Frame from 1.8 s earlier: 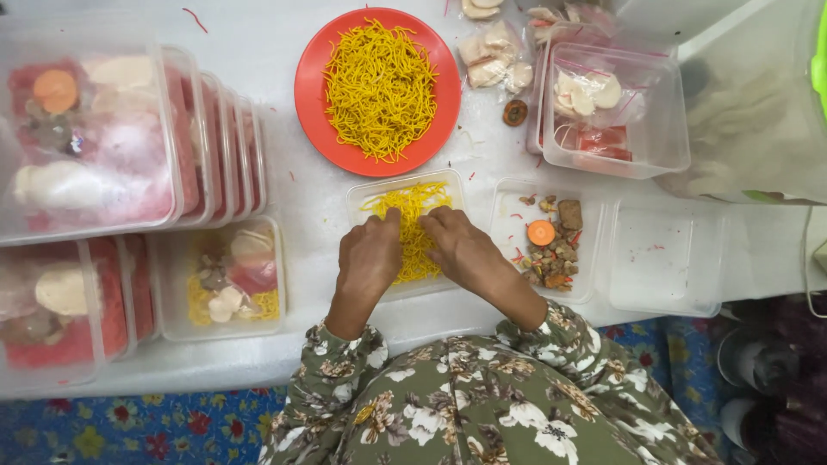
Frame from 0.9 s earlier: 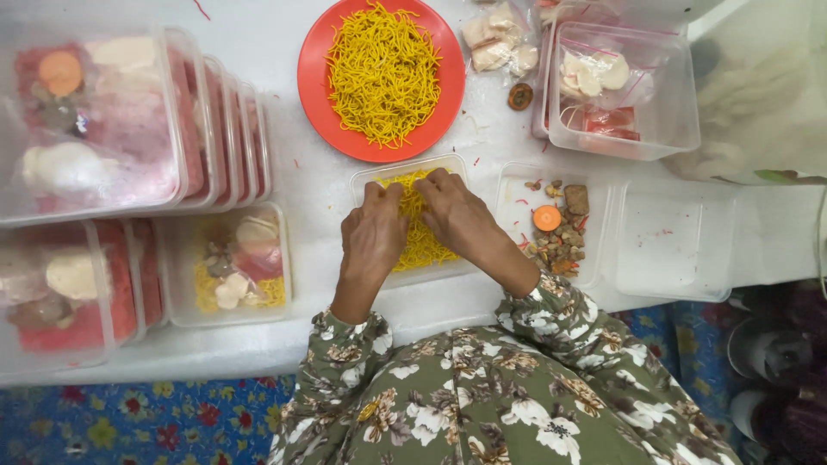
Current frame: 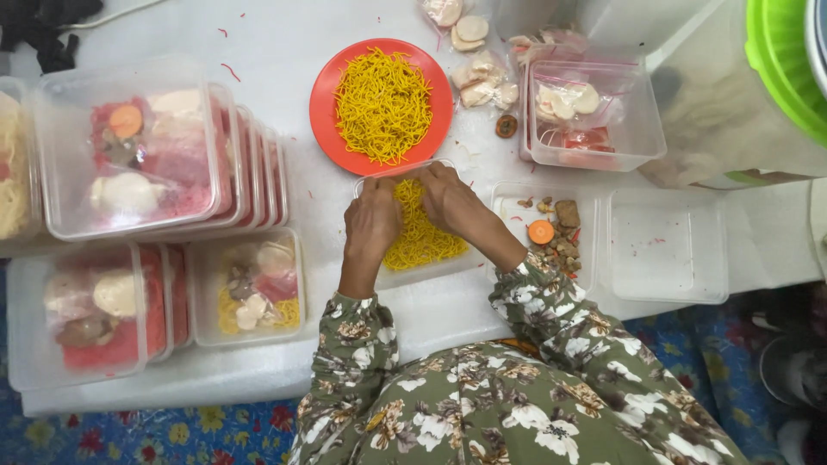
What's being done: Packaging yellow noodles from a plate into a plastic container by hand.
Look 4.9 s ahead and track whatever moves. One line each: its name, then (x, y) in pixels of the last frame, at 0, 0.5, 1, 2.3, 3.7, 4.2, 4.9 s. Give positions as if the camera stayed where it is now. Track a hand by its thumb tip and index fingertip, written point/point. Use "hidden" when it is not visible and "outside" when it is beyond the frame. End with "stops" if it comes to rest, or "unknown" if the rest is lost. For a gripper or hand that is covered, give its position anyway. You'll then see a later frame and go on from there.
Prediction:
portion of yellow noodles: (412, 226) (415, 220) (413, 218) (403, 210) stops
left hand: (390, 206)/(391, 192) (393, 213)/(386, 190) (403, 204)/(405, 185) (381, 226)/(387, 210) (382, 239)/(389, 230) (390, 221)/(399, 200) (380, 226)/(383, 201)
right hand: (429, 200)/(412, 176) (429, 201)/(419, 173) (429, 204)/(417, 187) (428, 224)/(411, 200) (425, 225)/(414, 194) (419, 224)/(409, 197) (420, 197)/(409, 184)

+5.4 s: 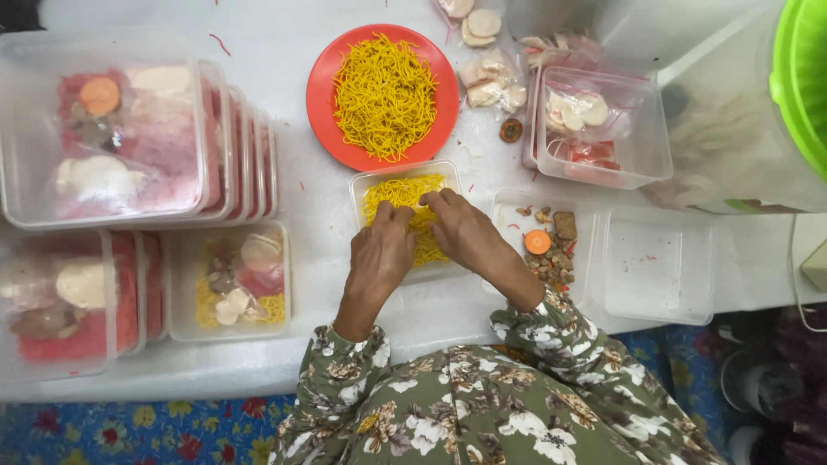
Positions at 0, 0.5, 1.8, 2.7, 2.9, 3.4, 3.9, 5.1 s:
left hand: (407, 235)/(410, 218) (404, 224)/(409, 207) (396, 214)/(398, 198) (404, 217)/(402, 196) (396, 214)/(397, 203) (387, 226)/(390, 209) (386, 227)/(386, 210) (395, 223)/(397, 204)
right hand: (438, 227)/(428, 202) (446, 215)/(429, 200) (429, 211)/(417, 197) (426, 213)/(407, 186) (426, 208)/(416, 194) (431, 224)/(419, 206) (432, 233)/(419, 204) (416, 220)/(409, 205)

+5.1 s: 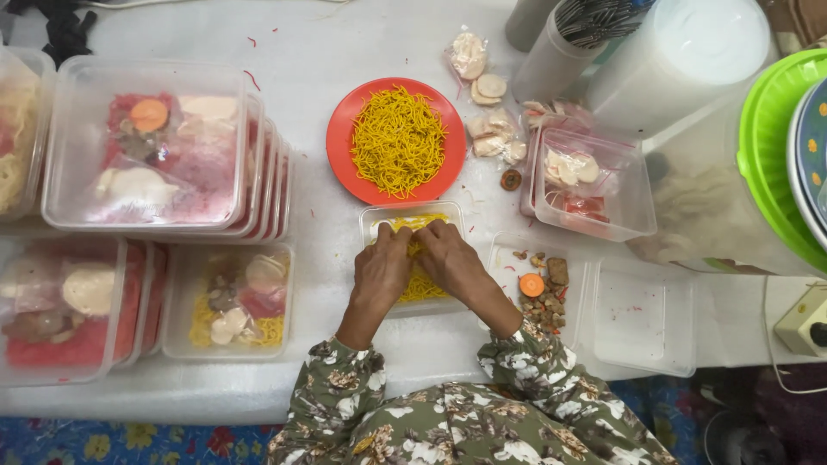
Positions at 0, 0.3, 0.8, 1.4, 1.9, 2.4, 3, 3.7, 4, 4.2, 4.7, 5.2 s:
left hand: (405, 256)/(407, 239) (396, 252)/(401, 239) (395, 259)/(396, 249) (387, 262)/(388, 245) (398, 258)/(402, 243) (389, 262)/(389, 243) (389, 260)/(393, 245) (391, 260)/(395, 251) (396, 271)/(398, 256) (394, 268)/(400, 256) (389, 270)/(393, 255) (397, 255)/(401, 243)
right hand: (425, 254)/(419, 240) (437, 242)/(423, 233) (436, 251)/(424, 244) (441, 254)/(431, 244) (422, 259)/(412, 244) (423, 259)/(411, 235) (429, 264)/(415, 243) (435, 263)/(425, 249) (436, 274)/(422, 251) (435, 265)/(424, 251) (432, 266)/(421, 245) (424, 263)/(416, 244)

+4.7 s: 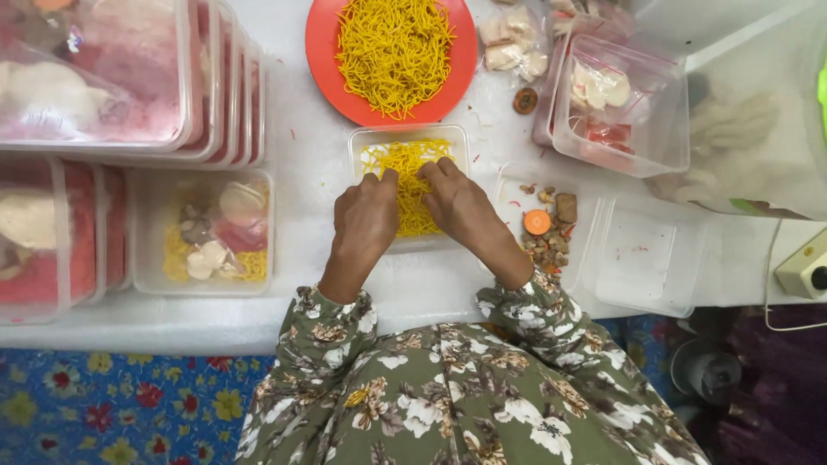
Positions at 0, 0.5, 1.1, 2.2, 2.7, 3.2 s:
left hand: (384, 202)/(389, 186) (394, 186)/(398, 172) (377, 199)/(381, 187) (398, 204)/(417, 193) (414, 208)/(443, 178) (370, 212)/(390, 192)
right hand: (432, 199)/(421, 176) (424, 196)/(415, 173) (431, 185)/(419, 166) (464, 163)/(445, 149) (464, 168)/(446, 152) (441, 196)/(433, 177)

